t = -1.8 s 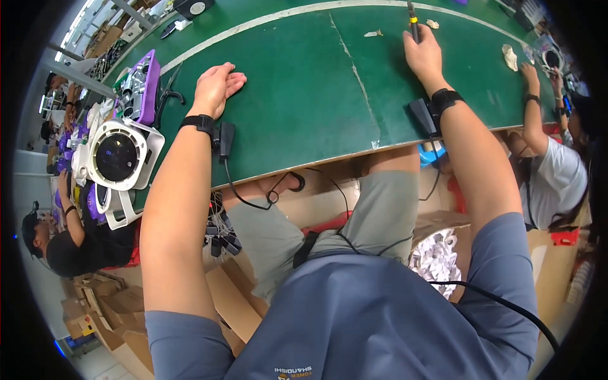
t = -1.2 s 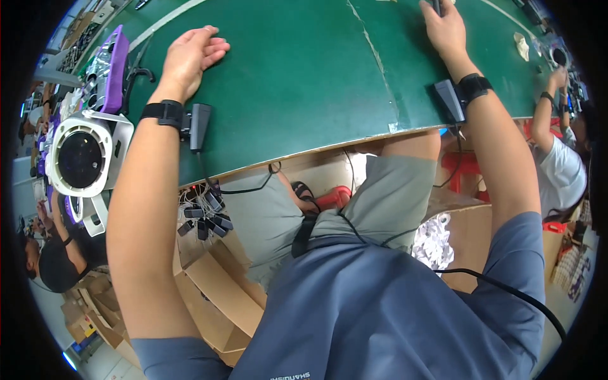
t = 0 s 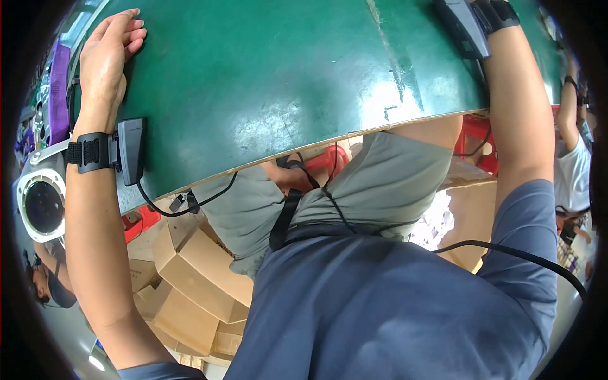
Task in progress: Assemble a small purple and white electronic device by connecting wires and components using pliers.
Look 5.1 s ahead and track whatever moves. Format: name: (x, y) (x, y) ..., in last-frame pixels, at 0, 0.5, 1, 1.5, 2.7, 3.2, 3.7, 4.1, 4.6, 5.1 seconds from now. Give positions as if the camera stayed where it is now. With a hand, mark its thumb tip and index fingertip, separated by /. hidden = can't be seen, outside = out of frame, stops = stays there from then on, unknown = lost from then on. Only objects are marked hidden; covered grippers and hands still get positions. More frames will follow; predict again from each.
left hand: (130, 12)/(139, 11) (124, 14)/(132, 13) (129, 13)/(137, 13) (152, 14)/(158, 17) (148, 17)/(156, 19) (154, 14)/(159, 17) (159, 20)/(163, 19) (143, 18)/(151, 19) (137, 22)/(146, 22) (137, 22)/(146, 22)

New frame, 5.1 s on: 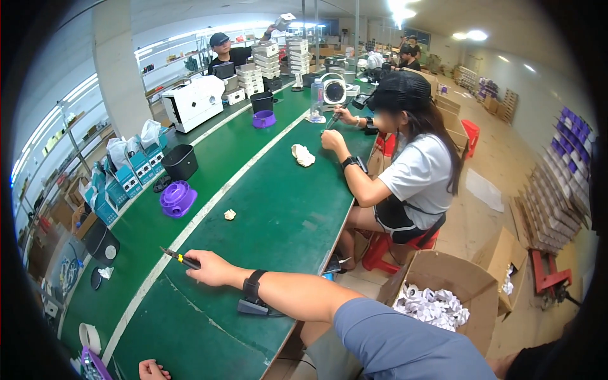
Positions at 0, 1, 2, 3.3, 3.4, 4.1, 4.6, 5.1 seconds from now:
black and yellow pliers: (181, 257) (168, 264) (168, 263) (168, 260) (166, 261) (165, 263) (178, 263) (180, 260)
left hand: (152, 361)/(155, 360) (289, 378)/(281, 372) (305, 357)/(301, 355) (301, 364)/(302, 361) (300, 365)/(301, 362) outside outside outside
right hand: (187, 271)/(186, 261) (183, 275)/(178, 269) (188, 275)/(181, 270) (187, 273)/(179, 266) (187, 274)/(179, 266) (179, 278)/(172, 268) (189, 276)/(184, 264) (191, 274)/(186, 263)

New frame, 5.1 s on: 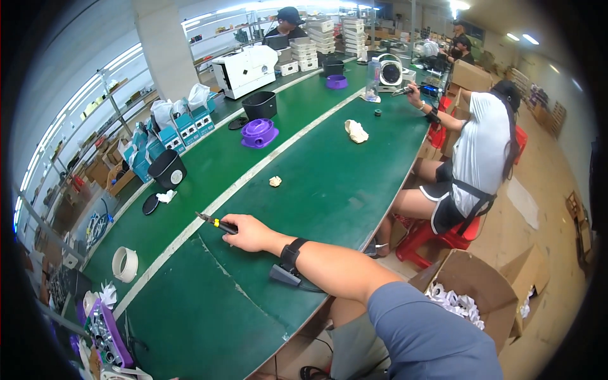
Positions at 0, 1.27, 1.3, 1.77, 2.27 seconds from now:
black and yellow pliers: (217, 222) (211, 227) (222, 221) (233, 211) (235, 209)
left hand: outside/(179, 379) outside outside (186, 379)/(182, 375) (188, 376)/(184, 373)
right hand: (225, 238)/(222, 225) (220, 243)/(217, 229) (225, 239)/(223, 226) (238, 226)/(232, 218) (239, 223)/(233, 216)

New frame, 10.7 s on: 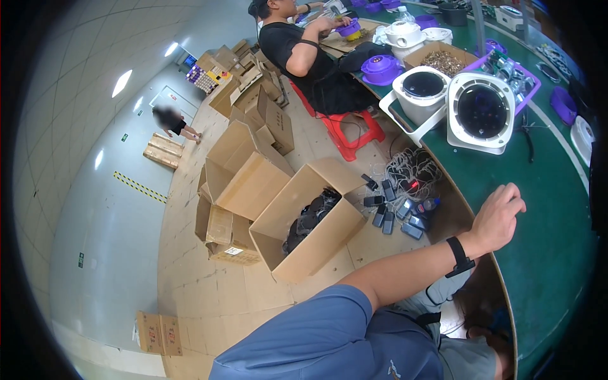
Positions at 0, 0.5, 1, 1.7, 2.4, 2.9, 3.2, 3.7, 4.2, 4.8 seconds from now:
white round fan housing: (582, 138) (582, 138) (582, 138) (582, 138) hidden hidden (571, 256) (570, 256) (577, 252) (581, 244)
purple plastic ring: (563, 104) (563, 104) (563, 104) (563, 104) (563, 104) hidden (587, 193) stops
small copper motor coil with wires: hidden hidden hidden hidden hidden hidden (576, 240) (577, 252) (584, 259) (579, 264)

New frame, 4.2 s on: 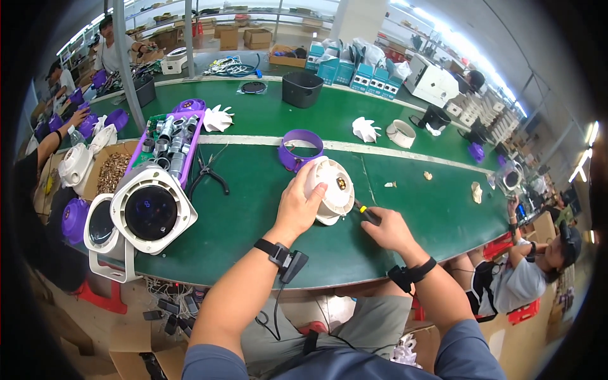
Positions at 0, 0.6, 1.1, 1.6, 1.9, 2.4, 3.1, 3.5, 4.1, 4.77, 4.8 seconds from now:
black and yellow pliers: (363, 210) (370, 204) (362, 208) (357, 196) (357, 205) (360, 224) (401, 213) (369, 192) (450, 187) (312, 171) (304, 172)
white round fan housing: (329, 190) (325, 186) (325, 185) (322, 181) (322, 180) (317, 166) (311, 185) (313, 189) (321, 203) (334, 215) (334, 215)
small copper motor coil with wires: (341, 183) (340, 193) (340, 199) (335, 192) (335, 192) (345, 198) (371, 212) (376, 204) (413, 201) (455, 198) (455, 198)
left hand: (325, 187)/(311, 163) (319, 188)/(311, 164) (322, 192)/(312, 161) (325, 189)/(306, 165) (322, 185)/(308, 172) (315, 177)/(298, 165) (290, 168)/(291, 166) (290, 172)/(294, 169) (296, 186)/(291, 178) (267, 166)/(269, 179) (266, 165)/(269, 178)
right hand: (367, 222)/(369, 214) (378, 222)/(380, 198) (370, 227)/(370, 213) (373, 209)/(376, 198) (359, 221)/(363, 218) (365, 231)/(357, 244) (403, 233)/(405, 213) (366, 211)/(374, 195) (446, 198)/(454, 191) (328, 185)/(331, 171) (319, 184)/(323, 171)

